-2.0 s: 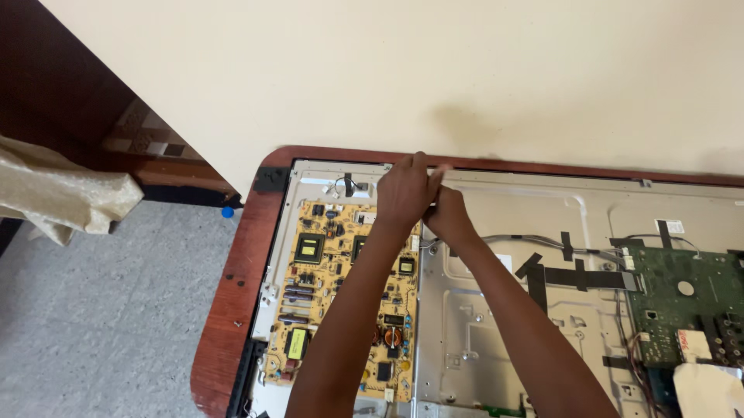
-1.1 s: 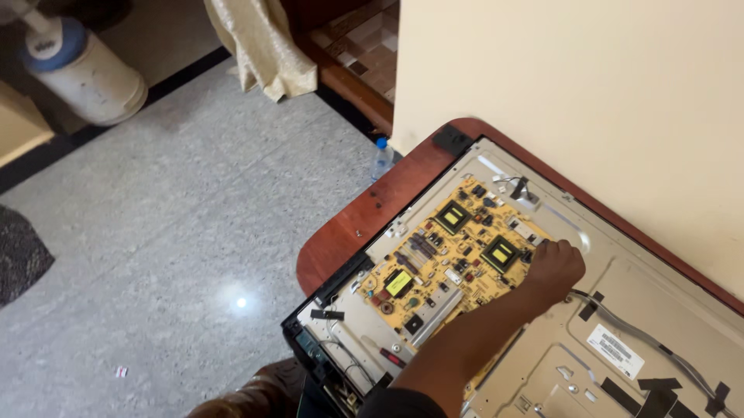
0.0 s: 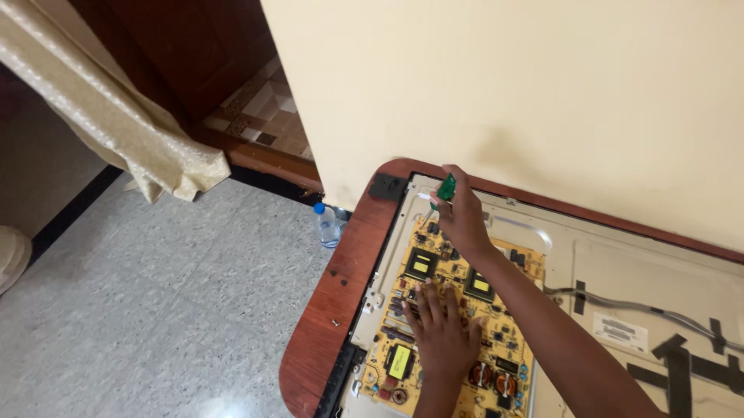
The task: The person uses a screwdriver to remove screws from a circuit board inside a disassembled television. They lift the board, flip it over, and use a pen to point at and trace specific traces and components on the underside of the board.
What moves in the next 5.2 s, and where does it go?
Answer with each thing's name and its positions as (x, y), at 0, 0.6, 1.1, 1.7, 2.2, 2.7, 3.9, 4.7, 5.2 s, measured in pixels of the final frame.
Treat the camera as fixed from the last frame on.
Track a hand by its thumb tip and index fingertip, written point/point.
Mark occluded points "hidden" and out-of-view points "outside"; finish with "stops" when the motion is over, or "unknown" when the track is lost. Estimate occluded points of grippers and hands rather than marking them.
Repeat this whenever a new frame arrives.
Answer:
left hand: (475, 316)/(443, 287) (468, 314)/(441, 286) (466, 311)/(440, 286) (466, 308)/(441, 287) (438, 187)/(449, 169) (429, 195)/(432, 181) (435, 194)/(435, 178) (435, 179)/(429, 172) (424, 175)/(407, 191)
right hand: (437, 198)/(447, 168) (432, 200)/(439, 171) (428, 198)/(434, 170) (443, 200)/(456, 174) (431, 218)/(432, 187) (415, 201)/(419, 196) (421, 196)/(415, 194) (410, 225)/(408, 221) (413, 223)/(410, 211)

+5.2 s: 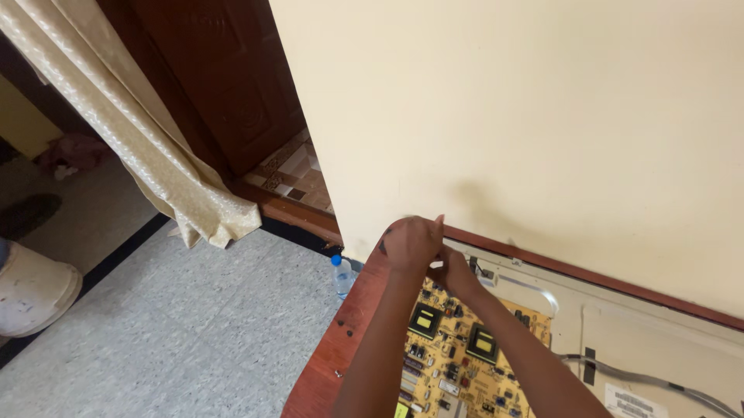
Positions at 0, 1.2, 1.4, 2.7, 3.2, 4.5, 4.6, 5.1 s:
left hand: (438, 222)/(421, 236) (413, 279)/(411, 273) (371, 298)/(367, 298) outside/(364, 402) outside/(359, 392) (365, 410)/(358, 379) (365, 411)/(358, 381) (375, 416)/(359, 391)
right hand: (428, 267)/(425, 255) (549, 338)/(552, 319) (547, 353)/(550, 330) outside outside outside outside outside

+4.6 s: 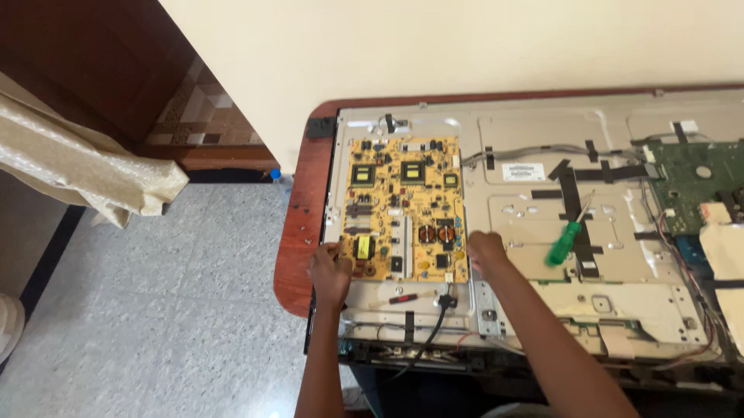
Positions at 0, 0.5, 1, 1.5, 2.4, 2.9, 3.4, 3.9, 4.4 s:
green-handled screwdriver: (571, 232) (571, 232) (561, 228) (442, 206) (430, 188) (428, 185) (463, 175) (527, 153) (507, 163)
left hand: (346, 259)/(333, 244) (354, 258)/(337, 250) (367, 237)/(340, 219) (357, 227)/(349, 215) (347, 233)/(343, 221) (346, 232)/(344, 224) (345, 234)/(344, 229) (346, 239)/(350, 233) (345, 240)/(350, 234)
right hand: (471, 243)/(471, 244) (470, 246)/(474, 248) (552, 257)/(576, 247) (473, 243)/(473, 221) (450, 229)/(452, 209) (448, 226)/(450, 205) (467, 217)/(476, 201) (528, 187)/(532, 178) (512, 193)/(522, 183)

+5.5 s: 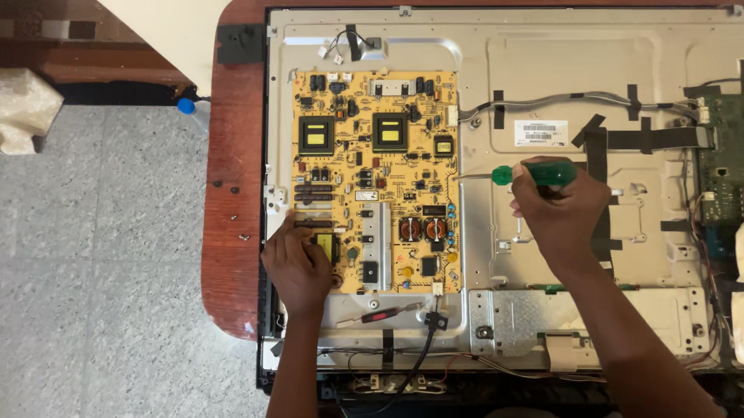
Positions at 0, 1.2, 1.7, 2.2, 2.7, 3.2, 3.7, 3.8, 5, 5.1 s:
green-handled screwdriver: (521, 174) hidden hidden hidden hidden (472, 156) hidden hidden (610, 203) (609, 227)
left hand: (304, 242)/(307, 232) (501, 157)/(484, 135) (498, 152)/(499, 134) (525, 159)/(527, 143) (503, 146)/(473, 148) (472, 149)/(479, 133) (505, 143)/(492, 124) (491, 142)/(474, 132) (444, 180)/(445, 168) (444, 163)/(440, 156)
right hand: (517, 170)/(520, 169) (468, 168)/(463, 148) (471, 167)/(475, 138) (469, 157)/(464, 134) (461, 170)/(462, 149) (458, 164)/(458, 131) (464, 153)/(471, 107) (456, 161)/(458, 102) (584, 197)/(598, 181) (596, 220)/(605, 202)

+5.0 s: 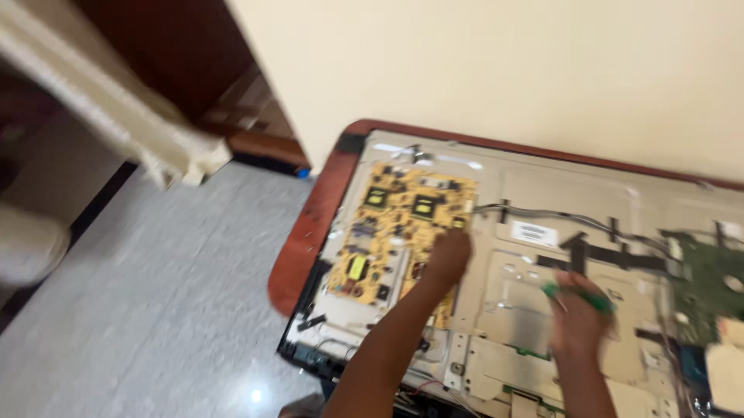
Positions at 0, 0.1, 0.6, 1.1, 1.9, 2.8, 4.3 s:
green-handled screwdriver: (578, 295) (580, 319) hidden hidden (639, 322) (617, 299) (617, 299)
yellow and teal circuit board: (405, 242) (405, 242) (405, 242) (405, 242) (405, 242) (400, 246) (451, 222)
left hand: (456, 258)/(459, 248) (458, 244)/(456, 238) (320, 234)/(312, 236) (316, 240)/(307, 237) (324, 235)/(323, 230) (344, 304)/(328, 281) (432, 260)/(441, 251)
right hand: (563, 293)/(575, 282) (574, 318)/(582, 304) (602, 340)/(605, 331) (624, 335)/(623, 334) (635, 297)/(629, 310) (450, 289)/(462, 296) (450, 260)/(434, 257)

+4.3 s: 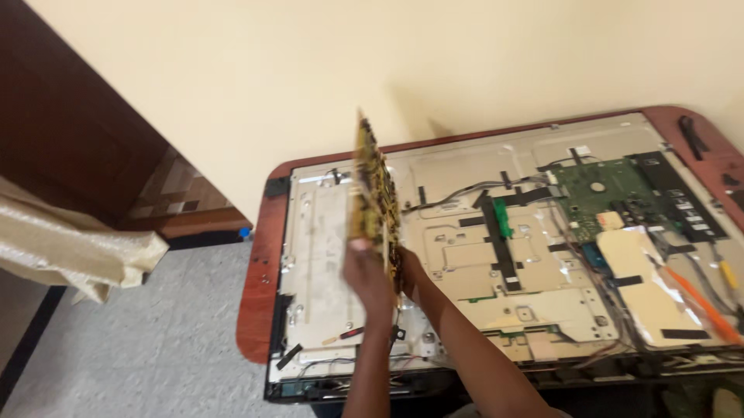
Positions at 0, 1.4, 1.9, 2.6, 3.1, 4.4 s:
yellow and teal circuit board: (378, 209) (473, 246) (469, 241) (469, 241) (469, 241) (483, 252)
thin red and black pen-like tool: (350, 333) (350, 333) (350, 333) (350, 333) (340, 310) (556, 314)
black power cord: (393, 355) (393, 355) (373, 381) (410, 389) hidden hidden
left hand: (362, 242)/(370, 232) (530, 330)/(522, 296) outside/(316, 406) outside outside (417, 296)/(413, 304)
right hand: (395, 244)/(382, 248) (559, 234)/(567, 239) (548, 304)/(549, 309) (440, 320)/(428, 308) (352, 320)/(349, 312) (578, 311)/(554, 314)

